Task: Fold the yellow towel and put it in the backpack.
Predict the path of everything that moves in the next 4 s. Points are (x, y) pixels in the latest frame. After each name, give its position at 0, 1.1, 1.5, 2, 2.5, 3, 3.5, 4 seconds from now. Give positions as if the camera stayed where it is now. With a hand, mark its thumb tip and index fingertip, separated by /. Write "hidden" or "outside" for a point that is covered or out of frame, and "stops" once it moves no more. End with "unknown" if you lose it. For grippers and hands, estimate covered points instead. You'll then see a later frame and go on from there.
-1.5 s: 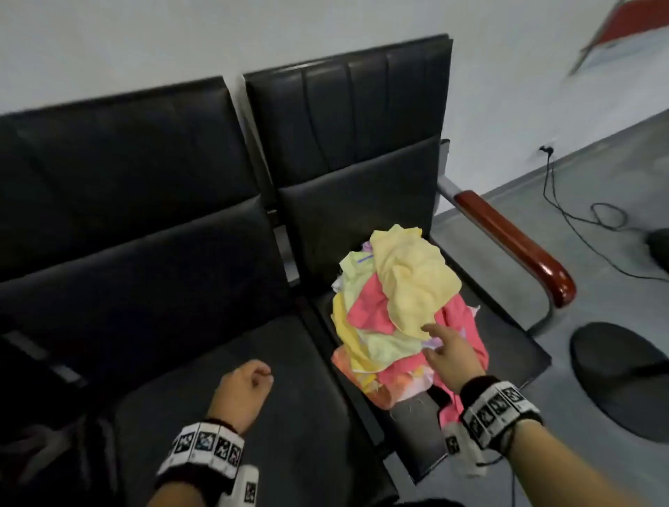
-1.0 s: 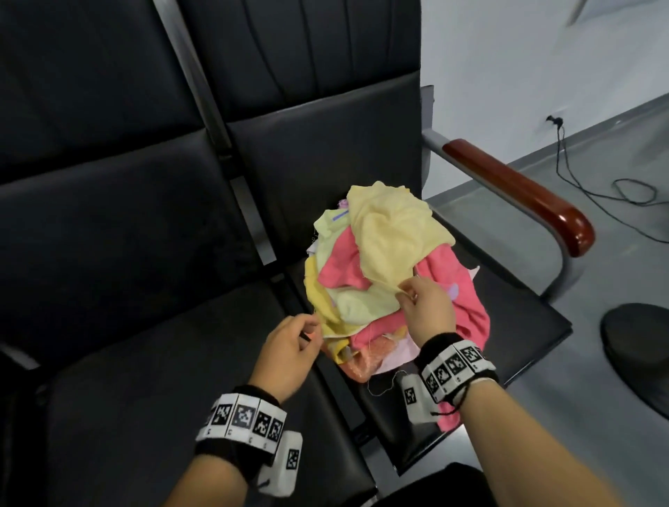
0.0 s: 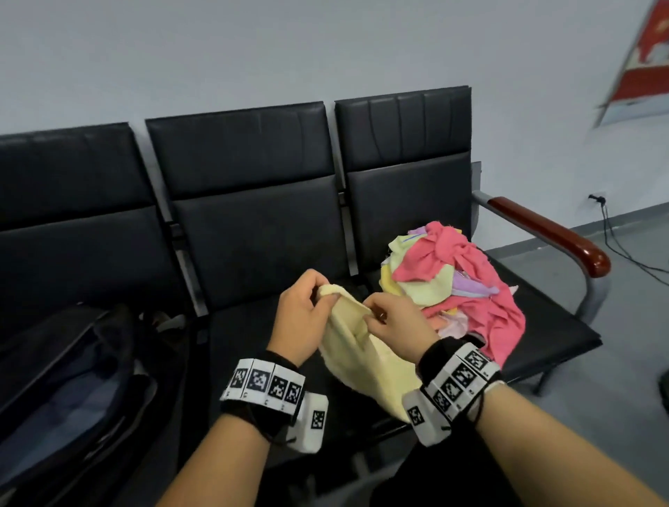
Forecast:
pale yellow towel: (361, 353) (254, 327) (240, 377) (273, 338) (268, 355) (281, 350) (272, 365) (236, 366)
left hand: (334, 294)/(329, 297) (150, 344)/(164, 337) (227, 325)/(230, 323) (222, 361)/(222, 370) (219, 335)/(221, 325) (273, 350)/(262, 331) (241, 336)/(248, 333) (176, 312)/(187, 308)
right hand: (368, 321)/(363, 320) (305, 258)/(290, 256) (243, 332)/(234, 336) (289, 287)/(280, 286) (315, 305)/(295, 293) (279, 325)/(263, 307) (288, 338)/(267, 329) (303, 382)/(316, 368)

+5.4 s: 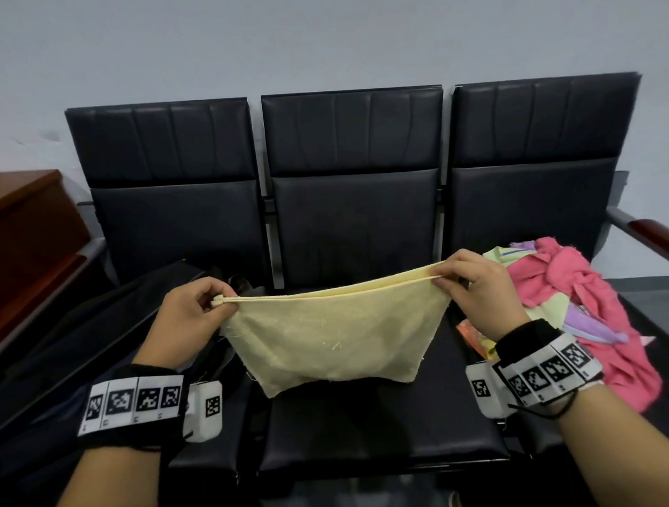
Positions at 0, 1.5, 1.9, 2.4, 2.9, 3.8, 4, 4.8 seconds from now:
pale yellow towel: (337, 332) (357, 422) (359, 405) (358, 405) (380, 404) (337, 403) (333, 403) (335, 393)
left hand: (236, 305)/(237, 302) (268, 406)/(268, 409) (283, 365)/(285, 369) (281, 397)/(282, 392) (297, 407)/(306, 398) (312, 409)/(314, 388) (302, 412)/(304, 392) (331, 437)/(333, 417)
right hand: (438, 281)/(431, 275) (442, 387)/(442, 389) (433, 359)/(432, 360) (429, 386)/(433, 385) (444, 380)/(442, 381) (356, 401)/(346, 391) (354, 421)/(343, 414) (365, 422)/(352, 418)

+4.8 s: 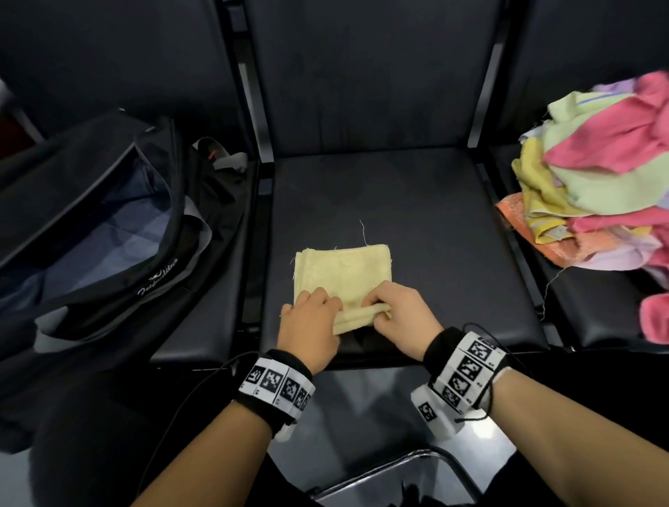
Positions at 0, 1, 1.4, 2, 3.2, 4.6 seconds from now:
pale yellow towel: (343, 284) (356, 292) (353, 294) (334, 290) (125, 196) (174, 173)
left hand: (338, 331)/(341, 310) (320, 290)/(315, 292) (316, 281)/(314, 290) (323, 304)/(316, 251) (112, 198)/(111, 190) (162, 180)/(160, 170)
right hand: (381, 316)/(365, 312) (392, 277)/(395, 269) (386, 279)/(391, 257) (342, 276)/(342, 260) (123, 150)/(122, 122) (156, 101)/(134, 95)

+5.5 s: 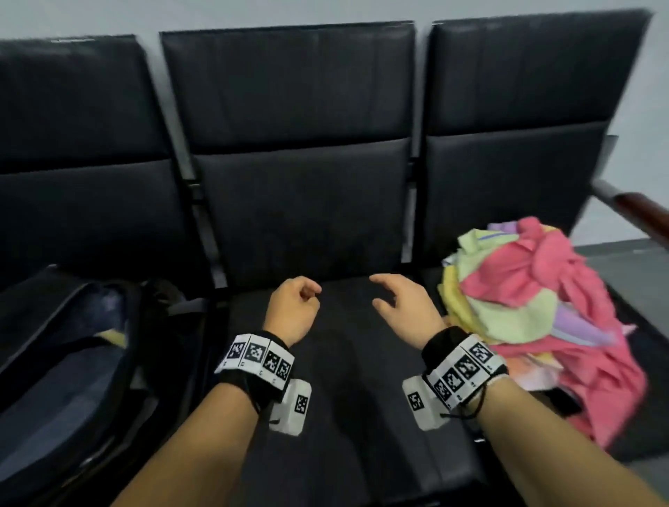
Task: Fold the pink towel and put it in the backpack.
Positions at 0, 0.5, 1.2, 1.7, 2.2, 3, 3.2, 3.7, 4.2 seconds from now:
pink towel: (528, 267) (528, 267) (545, 266) (526, 307) (318, 384) (291, 429) (281, 423) (251, 406) (244, 392)
left hand: (313, 301)/(323, 292) (451, 308)/(463, 303) (495, 298)/(502, 280) (410, 336)/(428, 342) (134, 405)/(152, 402) (254, 410)/(255, 415) (206, 390)/(208, 398) (26, 388)/(27, 386) outside
right hand: (374, 300)/(371, 277) (509, 317)/(507, 293) (507, 284)/(502, 285) (446, 353)/(447, 348) (383, 386)/(370, 381) (267, 402)/(262, 397) (279, 439)/(284, 439) (346, 398)/(348, 398) (380, 352)/(383, 354)

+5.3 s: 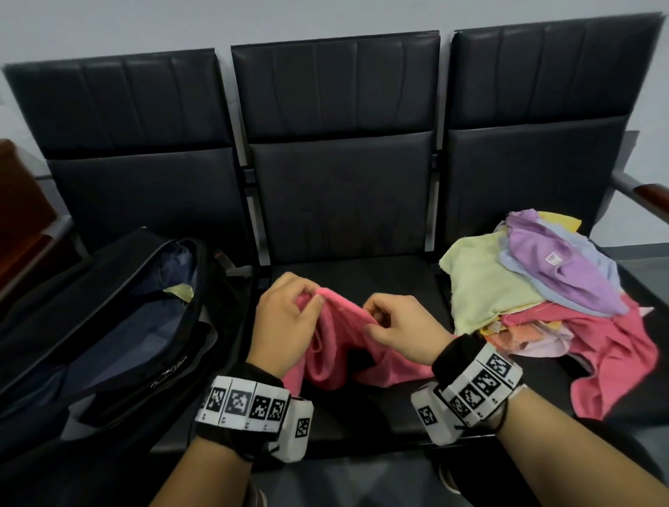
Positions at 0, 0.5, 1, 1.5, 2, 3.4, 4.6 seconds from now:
pink towel: (340, 343) (331, 329) (325, 328) (335, 349) (331, 383) (289, 348) (320, 274)
left hand: (317, 297)/(322, 298) (277, 277)/(281, 278) (236, 261)/(239, 259) (304, 299)/(318, 286) (329, 337)/(336, 321) (157, 291)/(163, 281) (179, 256)/(186, 248)
right hand: (366, 328)/(365, 325) (410, 330)/(410, 334) (424, 333)/(419, 333) (368, 323)/(357, 315) (333, 315)/(339, 324) (405, 298)/(404, 300) (455, 232)/(453, 234)

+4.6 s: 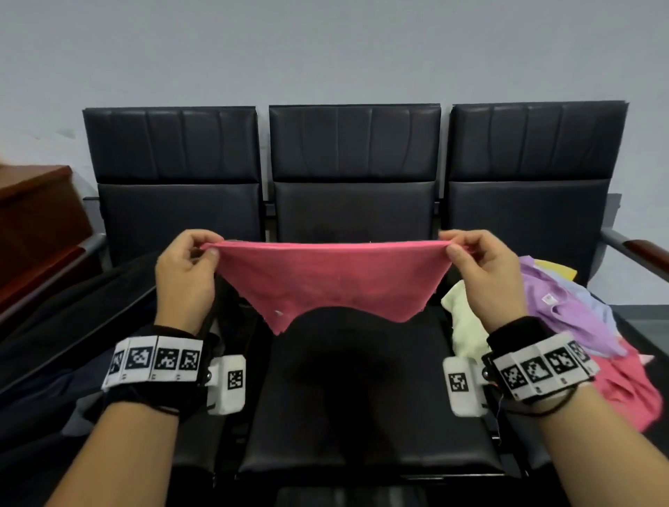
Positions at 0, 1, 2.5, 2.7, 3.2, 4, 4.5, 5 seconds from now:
pink towel: (332, 277) (333, 390) (327, 395) (324, 395) (327, 392) (330, 385) (335, 387) (339, 399)
left hand: (213, 253)/(221, 245) (244, 361)/(255, 355) (299, 385)/(306, 383) (296, 384)/(301, 389) (287, 403)/(294, 379) (313, 410)/(314, 409) (299, 405)/(300, 399) (303, 386)/(301, 385)
right hand: (451, 248)/(449, 248) (409, 346)/(409, 341) (343, 373)/(338, 365) (312, 381)/(312, 366) (341, 436)/(328, 420) (362, 432)/(342, 408) (371, 391)/(368, 384) (368, 391)/(374, 367)

